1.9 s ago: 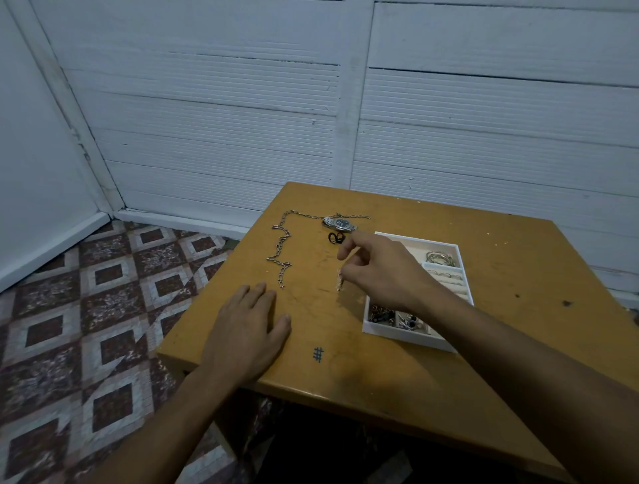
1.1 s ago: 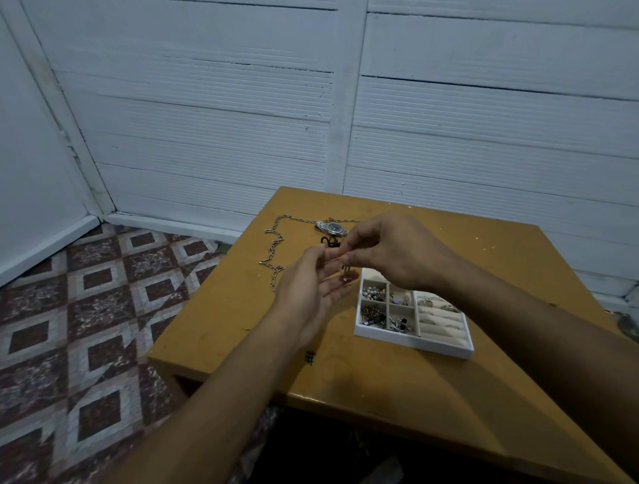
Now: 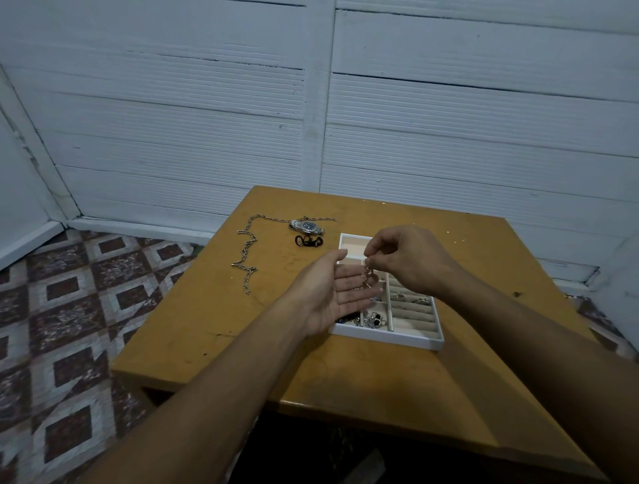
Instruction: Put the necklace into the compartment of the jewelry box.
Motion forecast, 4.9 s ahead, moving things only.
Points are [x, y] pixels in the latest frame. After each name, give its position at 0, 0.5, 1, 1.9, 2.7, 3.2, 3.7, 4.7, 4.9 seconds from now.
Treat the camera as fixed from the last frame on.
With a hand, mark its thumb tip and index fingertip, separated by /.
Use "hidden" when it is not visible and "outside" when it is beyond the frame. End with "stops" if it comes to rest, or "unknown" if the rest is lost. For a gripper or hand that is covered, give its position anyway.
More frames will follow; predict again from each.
small dangling metal earring: [369, 276] [371, 277] [377, 290] hidden hidden [376, 293] hidden hidden hidden
black looped hair clip: [309, 240] [309, 240] [309, 240] [309, 240] [303, 251] [337, 240] [349, 266] [344, 270] [344, 269]
left hand: [347, 253]/[369, 272] [356, 252]/[372, 276] [361, 254]/[369, 272] [319, 299]/[319, 281] [322, 299]/[320, 274] [334, 278]/[335, 270] [339, 275]/[348, 270] [339, 276]/[344, 278] [339, 276]/[345, 276]
right hand: [365, 260]/[365, 257] [374, 265]/[374, 265] [380, 271]/[378, 271] [330, 261]/[323, 251] [314, 245]/[312, 245] [342, 239]/[341, 234] [357, 260]/[351, 259] [351, 265]/[342, 267] [352, 265]/[343, 266]

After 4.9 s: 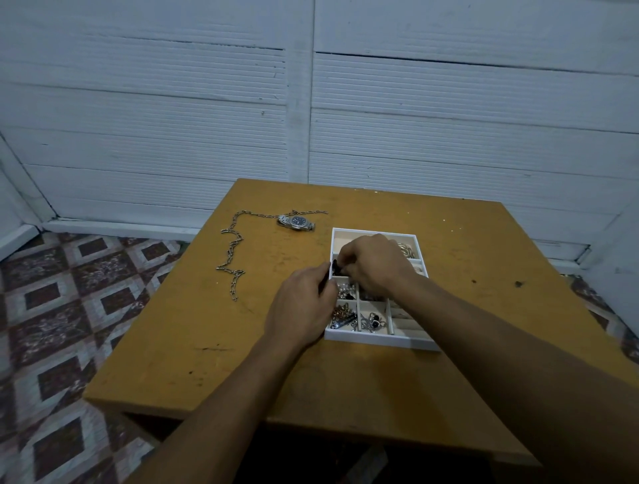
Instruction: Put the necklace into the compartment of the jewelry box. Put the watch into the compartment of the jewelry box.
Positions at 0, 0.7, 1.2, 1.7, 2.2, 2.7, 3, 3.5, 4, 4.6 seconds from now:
silver chain necklace: [234, 233] [234, 233] [234, 233] [234, 233] [231, 235] [236, 237] [244, 239] [240, 222] [241, 175] [256, 167]
left hand: [333, 276]/[339, 274] [333, 276]/[344, 268] [306, 259]/[306, 244] [227, 262]/[213, 252] [244, 265]/[223, 256] [235, 273]/[224, 270] [225, 277]/[221, 279] [213, 260]/[219, 260] [190, 218]/[199, 220] [232, 206]/[246, 201]
right hand: [347, 263]/[337, 264] [358, 267]/[332, 269] [340, 254]/[325, 247] [268, 247]/[256, 232] [236, 244]/[231, 239] [239, 232]/[244, 230] [239, 213]/[243, 214] [235, 177]/[242, 183] [250, 136]/[252, 147] [261, 145]/[259, 140]

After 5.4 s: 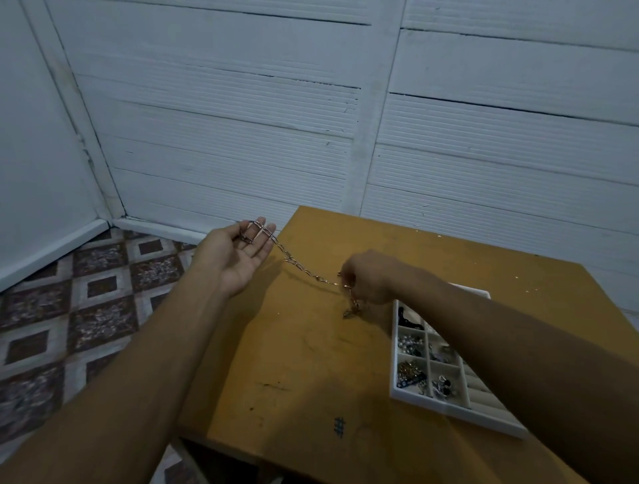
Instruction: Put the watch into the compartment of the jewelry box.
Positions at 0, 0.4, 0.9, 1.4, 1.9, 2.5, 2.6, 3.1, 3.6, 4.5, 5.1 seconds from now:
silver chain necklace: [308, 272] [297, 285] [312, 226] [337, 185] [357, 189] [384, 255] [381, 259] [383, 265] [377, 289] [301, 230] [345, 250]
left hand: [247, 227]/[253, 222] [253, 225]/[256, 223] [248, 208]/[251, 205] [284, 236]/[295, 235] [314, 262]/[328, 254] [271, 221]/[280, 214] [282, 216]/[290, 210] [383, 234]/[401, 241] [381, 243]/[397, 259] [273, 191]/[291, 184] [340, 203]/[365, 213]
right hand: [352, 287]/[344, 284] [329, 266]/[330, 269] [326, 192]/[326, 190] [349, 153]/[347, 156] [378, 177]/[376, 186] [421, 265]/[421, 279] [417, 256]/[415, 271] [386, 198]/[388, 211] [381, 213]/[389, 226] [399, 293]/[396, 301] [373, 207]/[376, 223]

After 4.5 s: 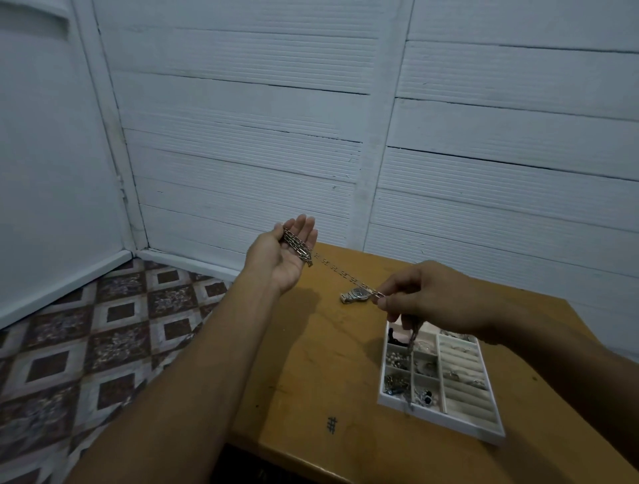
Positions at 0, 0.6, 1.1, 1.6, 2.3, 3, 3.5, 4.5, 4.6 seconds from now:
silver chain necklace: [305, 254] [337, 271] [366, 284] [338, 275] [367, 285] [393, 317] [394, 330] [409, 330] [410, 329]
left hand: [285, 225]/[298, 220] [336, 235]/[356, 244] [368, 246]/[379, 259] [332, 239]/[349, 247] [362, 246]/[379, 254] [392, 260]/[417, 300] [410, 261]/[433, 311] [420, 286]/[430, 317] [420, 289]/[430, 317]
right hand: [377, 303]/[375, 309] [356, 237]/[359, 249] [366, 239]/[369, 246] [399, 265]/[395, 276] [395, 282]/[393, 283] [398, 290]/[400, 290] [411, 315]/[404, 316] [429, 314]/[427, 312] [429, 315]/[428, 312]

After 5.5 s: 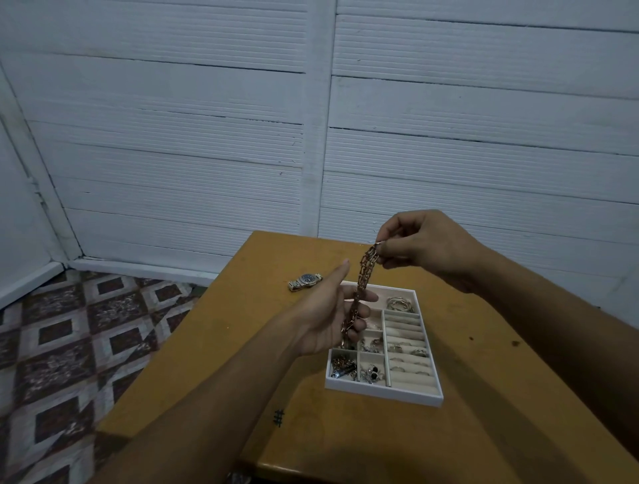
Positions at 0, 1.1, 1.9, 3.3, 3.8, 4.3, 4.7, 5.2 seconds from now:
silver chain necklace: [361, 284] [337, 279] [338, 269] [361, 266] [361, 276] [362, 283] stops
left hand: [351, 261]/[374, 301] [325, 251]/[327, 251] [328, 248]/[340, 244] [361, 292]/[362, 283] [356, 292]/[361, 286] [360, 295]/[356, 284] [353, 293]/[350, 285] [349, 290]/[348, 282]
right hand: [379, 251]/[378, 248] [358, 301]/[358, 292] [345, 283]/[347, 283] [374, 281]/[373, 274] [377, 294]/[374, 291] [385, 299]/[376, 292] [368, 300]/[368, 291] [375, 292]/[377, 290]

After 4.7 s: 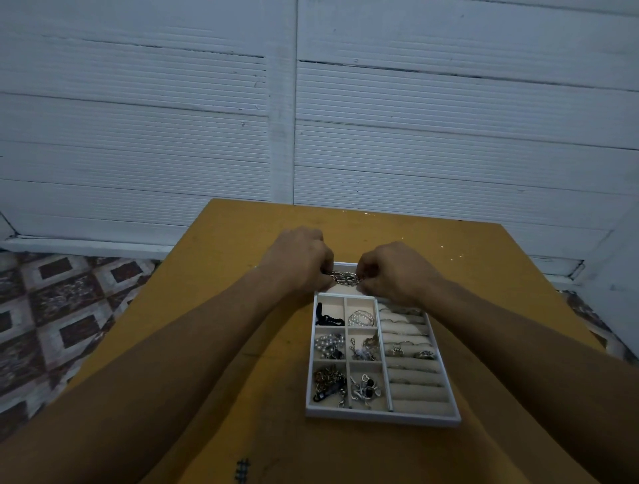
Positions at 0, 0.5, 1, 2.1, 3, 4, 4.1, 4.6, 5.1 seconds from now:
silver wristwatch: [262, 267] [262, 267] [262, 267] [267, 274] [348, 268] [349, 286] stops
left hand: [338, 277]/[333, 265] [333, 274]/[330, 262] [332, 277]/[330, 269] [270, 328]/[275, 302] [322, 295]/[325, 276] [330, 275]/[329, 277] [330, 275]/[326, 279] [334, 273]/[320, 277] [328, 274]/[322, 278]
right hand: [357, 284]/[356, 272] [366, 273]/[368, 270] [386, 278]/[378, 281] [269, 273]/[275, 267] [341, 261]/[341, 263] [351, 284]/[353, 277] [360, 286]/[357, 281] [367, 285]/[366, 285] [371, 279]/[372, 284]

